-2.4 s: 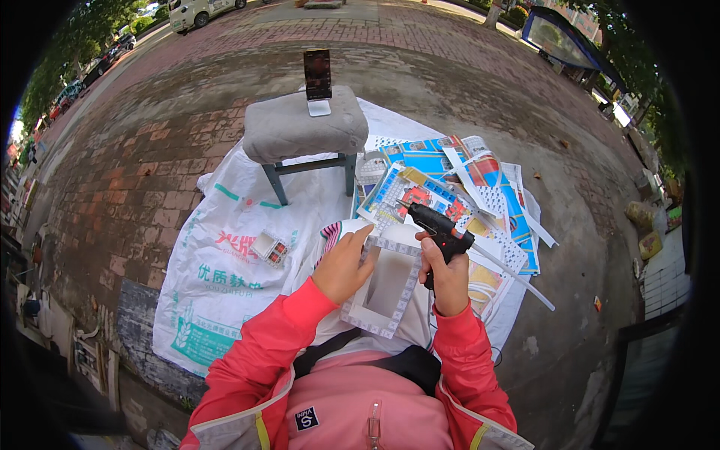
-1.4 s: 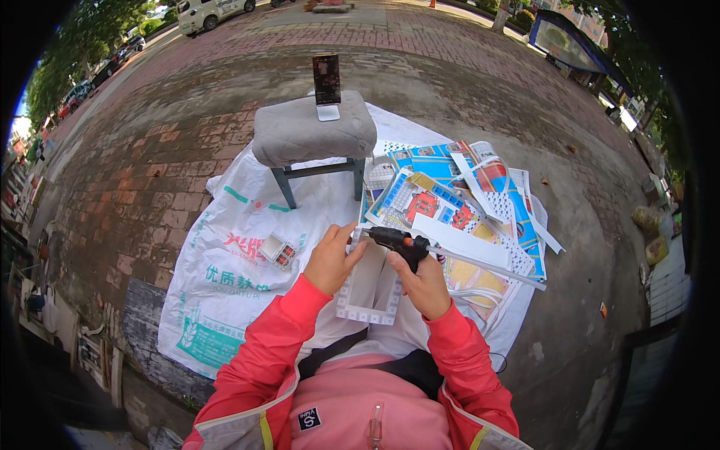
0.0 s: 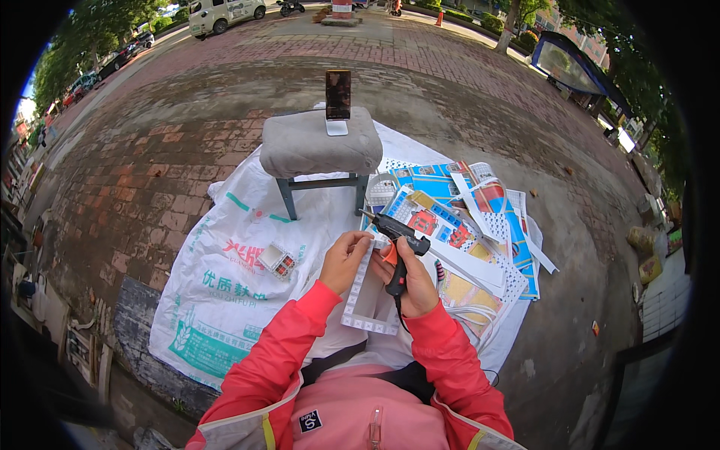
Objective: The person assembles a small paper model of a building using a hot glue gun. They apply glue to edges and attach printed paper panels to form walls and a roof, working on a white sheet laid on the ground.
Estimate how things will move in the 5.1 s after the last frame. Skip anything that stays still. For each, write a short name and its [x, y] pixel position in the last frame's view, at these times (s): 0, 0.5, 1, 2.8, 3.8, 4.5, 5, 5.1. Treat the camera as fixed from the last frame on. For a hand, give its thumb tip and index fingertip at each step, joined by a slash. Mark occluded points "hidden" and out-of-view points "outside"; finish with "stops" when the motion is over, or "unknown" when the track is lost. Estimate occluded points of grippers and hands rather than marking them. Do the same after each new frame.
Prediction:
black hot glue gun: [399, 238] [395, 240] [396, 239] [424, 271] [412, 283] [425, 270] stops
paper building model box: [376, 286] [375, 286] [374, 285] [395, 296] [396, 298] stops
left hand: [365, 241]/[369, 238] [367, 238]/[370, 239] [370, 237]/[372, 241] [372, 286]/[364, 252] [374, 287]/[365, 252] [380, 285]/[370, 252] [381, 266]/[386, 261] [380, 267]/[384, 262]
right hand: [404, 241]/[386, 250] [400, 246]/[384, 247] [402, 246]/[385, 243] [414, 286]/[409, 284] [404, 299]/[407, 290] [428, 274]/[409, 287] [425, 271]/[408, 273] [425, 272]/[408, 275]

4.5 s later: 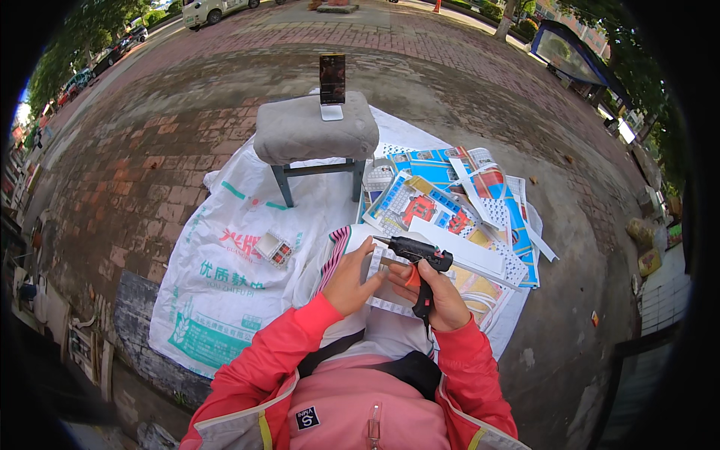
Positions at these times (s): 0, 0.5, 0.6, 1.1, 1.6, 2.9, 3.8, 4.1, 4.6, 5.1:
black hot glue gun: [423, 256] [418, 251] [418, 253] [422, 254] [428, 256] [482, 264] [444, 234] [458, 243] [477, 254] [447, 242]
paper building model box: [396, 282] [399, 286] [399, 287] [399, 283] [400, 284] [385, 260] [404, 224] [421, 223] [432, 228] [434, 233]
left hand: [377, 272]/[367, 238] [378, 253]/[383, 247] [377, 254]/[382, 248] [377, 255]/[383, 244] [380, 259]/[383, 246] [376, 311]/[381, 287] [372, 248]/[334, 193] [387, 235]/[366, 188] [398, 237]/[382, 187] [399, 247]/[382, 195]
right hand: [426, 261]/[407, 274] [423, 257]/[405, 260] [423, 259]/[405, 262] [425, 260]/[408, 255] [430, 266]/[413, 254] [495, 274]/[459, 275] [435, 246]/[426, 241] [447, 259]/[444, 239] [463, 278]/[464, 252] [434, 263]/[447, 260]

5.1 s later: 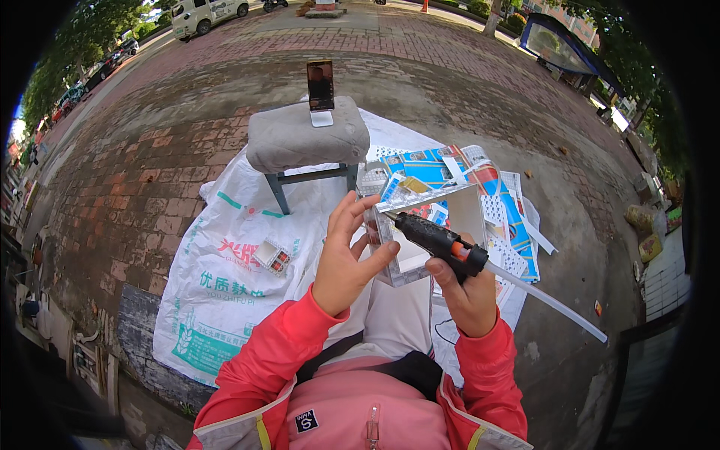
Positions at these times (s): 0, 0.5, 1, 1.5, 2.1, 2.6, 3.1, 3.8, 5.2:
black hot glue gun: [439, 242] [439, 240] [473, 221] [434, 217] [427, 229] [427, 231] [423, 232] [430, 226] [432, 233]
paper building model box: [425, 233] [422, 235] [416, 241] [415, 252] [417, 257] [411, 260] [410, 261] [414, 256] [408, 271]
left hand: [391, 249]/[372, 199] [395, 251]/[375, 201] [392, 250]/[373, 202] [401, 264]/[387, 214] [386, 233]/[385, 213] [384, 234]/[387, 222] [381, 234]/[385, 225] [369, 232]/[370, 218] [386, 250]/[379, 207]
right hand: [426, 263]/[440, 259] [426, 260]/[438, 253] [493, 230]/[448, 218] [448, 219]/[414, 210] [433, 236]/[407, 221] [435, 238]/[407, 221] [428, 240]/[405, 222] [442, 234]/[417, 215] [436, 243]/[418, 220]

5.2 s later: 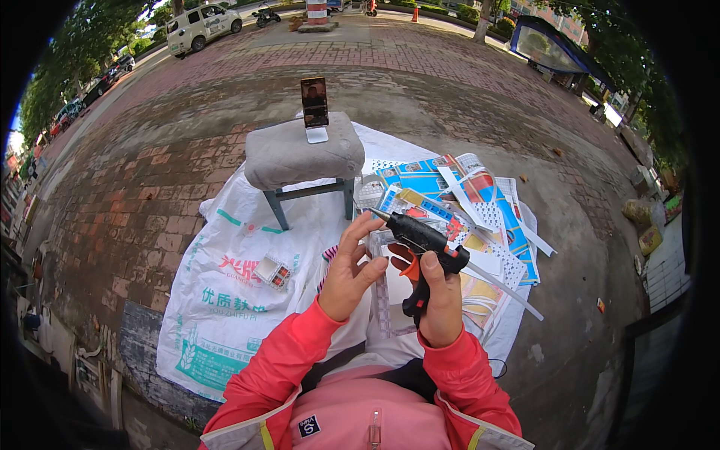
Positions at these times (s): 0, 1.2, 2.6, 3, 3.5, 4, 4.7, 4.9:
black hot glue gun: [426, 243] [429, 262] [419, 270] [451, 254] [415, 243] [411, 251] stops
paper building model box: [405, 281] [392, 274] [395, 275] [393, 272] [397, 285] [393, 294] stops
left hand: [383, 262]/[374, 220] [364, 267]/[361, 215] [364, 255]/[368, 220] [356, 249]/[363, 219] [368, 259]/[372, 236] [369, 260]/[373, 241] [370, 251]/[380, 238] [369, 250]/[379, 240]
right hand: [430, 253]/[412, 231] [425, 282]/[418, 267] [404, 295]/[425, 284] [457, 265]/[428, 250] [427, 253]/[401, 238] [420, 263]/[398, 244] stops

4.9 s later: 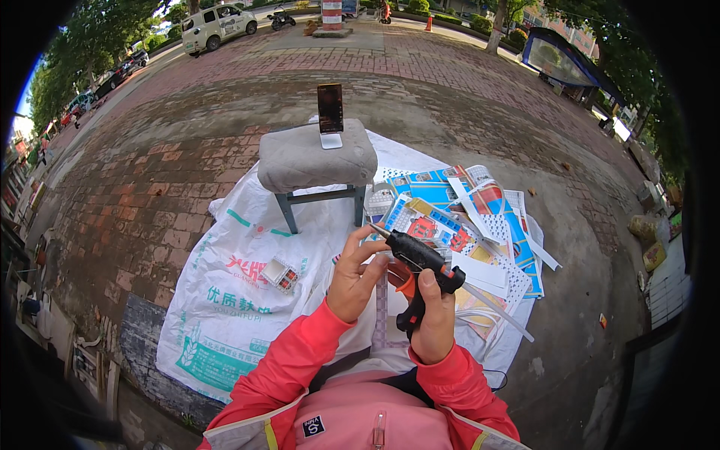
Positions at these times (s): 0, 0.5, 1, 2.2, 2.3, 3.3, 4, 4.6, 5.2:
black hot glue gun: [423, 260] [422, 262] [415, 266] [467, 253] [471, 254] [434, 257] [426, 272] [420, 250] [414, 263]
paper building model box: [404, 299] [409, 296] [407, 296] [401, 262] [400, 261] [414, 260] [415, 258] [413, 279] [408, 283]
left hand: [380, 256]/[391, 248] [384, 262]/[392, 249] [384, 262]/[389, 248] [368, 264]/[359, 222] [365, 259]/[355, 218] [375, 275]/[360, 221] [376, 269]/[361, 220] [371, 264]/[369, 243] [369, 260]/[366, 230]
right hand: [426, 272]/[408, 252] [426, 275]/[408, 255] [421, 276]/[404, 257] [471, 257]/[441, 240] [482, 262]/[451, 243] [439, 270]/[418, 269] [410, 292]/[423, 281] [443, 255]/[404, 246] [428, 269]/[394, 260]

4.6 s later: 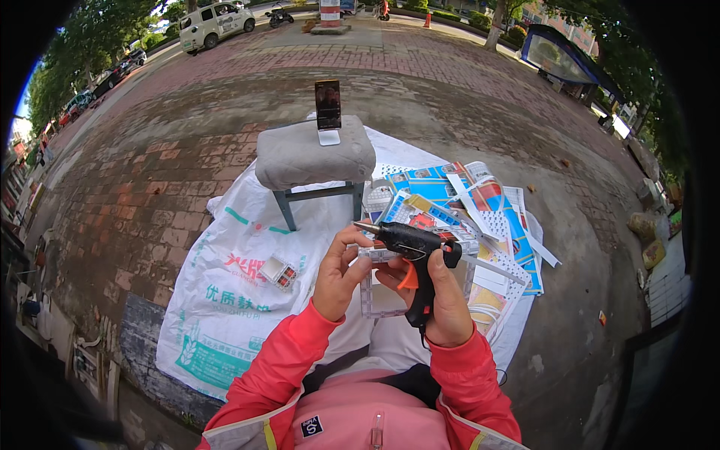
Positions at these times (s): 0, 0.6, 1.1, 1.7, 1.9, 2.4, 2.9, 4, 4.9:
black hot glue gun: [419, 247] [412, 260] [413, 261] [437, 245] [426, 257] [453, 252] [464, 252] [459, 252] [452, 258]
paper building model box: [412, 277] [407, 281] [408, 280] [416, 262] [404, 260] [400, 283] [403, 302] [391, 283] [401, 285]
left hand: [370, 261]/[367, 240] [367, 257]/[364, 227] [368, 258]/[364, 228] [377, 305]/[368, 279] [388, 294]/[362, 243] [388, 286]/[363, 232] [409, 303]/[410, 260] [322, 240]/[370, 237] [383, 270]/[375, 218]
right hand: [442, 252]/[403, 244] [427, 267]/[392, 257] [431, 267]/[396, 256] [456, 252]/[423, 240] [446, 262]/[413, 249] [476, 263]/[434, 244] [492, 263]/[439, 248] [480, 267]/[444, 240] [467, 270]/[438, 252]

